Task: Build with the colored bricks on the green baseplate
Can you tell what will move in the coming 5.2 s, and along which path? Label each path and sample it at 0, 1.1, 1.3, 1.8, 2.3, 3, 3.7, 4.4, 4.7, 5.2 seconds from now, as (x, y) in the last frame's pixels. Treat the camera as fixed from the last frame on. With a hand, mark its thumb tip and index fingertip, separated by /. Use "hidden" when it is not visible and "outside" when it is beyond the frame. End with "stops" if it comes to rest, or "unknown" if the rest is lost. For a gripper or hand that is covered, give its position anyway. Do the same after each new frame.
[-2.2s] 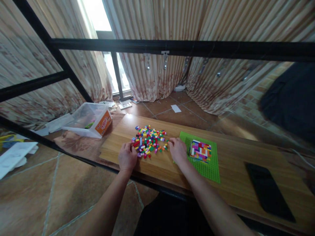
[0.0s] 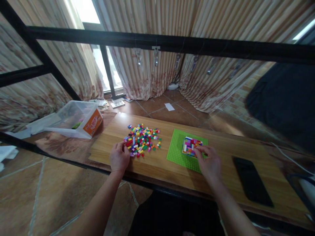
small green brick: hidden hidden hidden hidden (146, 153) (162, 160) (179, 180) (196, 174) (207, 159) (201, 151)
small green brick: hidden hidden hidden hidden (146, 153) (161, 159) (178, 180) (175, 168) (164, 159) (165, 160)
small green brick: hidden hidden hidden hidden (145, 154) (160, 160) (177, 179) (173, 168) (162, 158) (163, 160)
left hand: (125, 147)/(126, 143) (125, 147)/(126, 143) (125, 147)/(127, 144) (125, 147)/(127, 144) (125, 148)/(127, 144) (154, 161)/(155, 158) (179, 183)/(176, 183) (177, 171)/(174, 171) (165, 162)/(163, 162) (165, 163)/(164, 162)
right hand: (196, 148)/(195, 149) (196, 151)/(196, 151) (171, 160)/(170, 160) (145, 152)/(144, 148) (146, 156)/(146, 152) (160, 162)/(161, 159) (180, 183)/(179, 187) (199, 176)/(192, 176) (208, 162)/(204, 161) (201, 151)/(199, 152)

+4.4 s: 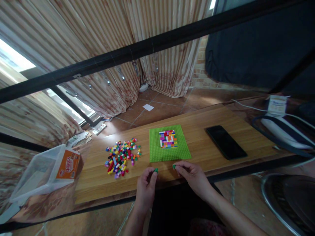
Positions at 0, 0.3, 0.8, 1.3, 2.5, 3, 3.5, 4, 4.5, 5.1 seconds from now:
small green brick: (174, 167) (180, 147) (175, 141) (176, 140) hidden hidden hidden hidden hidden hidden
small green brick: (157, 170) (147, 165) (147, 166) (148, 167) (152, 168) (157, 172) (158, 174) (177, 141) (175, 140) (176, 139)
small green brick: (155, 170) (145, 166) (146, 167) (146, 167) (151, 169) (156, 172) stops
left hand: (158, 172)/(158, 173) (147, 169)/(148, 168) (148, 169)/(148, 168) (147, 169)/(149, 168) (152, 170)/(153, 170) (157, 174)/(158, 176) stops
right hand: (176, 167)/(173, 169) (181, 149)/(179, 150) (175, 141)/(175, 142) (175, 140)/(178, 141) (171, 153)/(170, 154) (158, 171)/(157, 173) (158, 173)/(158, 176) (178, 142)/(178, 142) (176, 141)/(176, 141) (177, 140)/(176, 140)

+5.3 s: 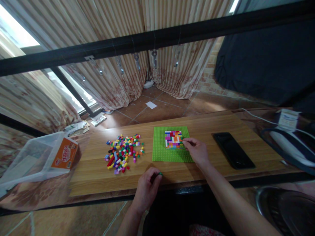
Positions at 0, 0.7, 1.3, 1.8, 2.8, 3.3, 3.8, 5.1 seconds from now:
small green brick: (161, 174) (161, 174) (159, 173) (161, 169) (180, 143) (182, 140) hidden hidden
right hand: (183, 141)/(182, 141) (182, 140)/(181, 141) (169, 165)/(167, 164) (163, 170)/(160, 170) (180, 143)/(181, 141) (179, 141)/(181, 140) (186, 145)/(185, 143) (192, 162)/(193, 156)

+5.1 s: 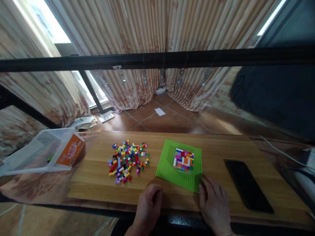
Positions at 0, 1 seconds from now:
left hand: (162, 192)/(164, 194) (159, 182)/(165, 181)
right hand: (200, 188)/(201, 180) (202, 173)/(197, 168)

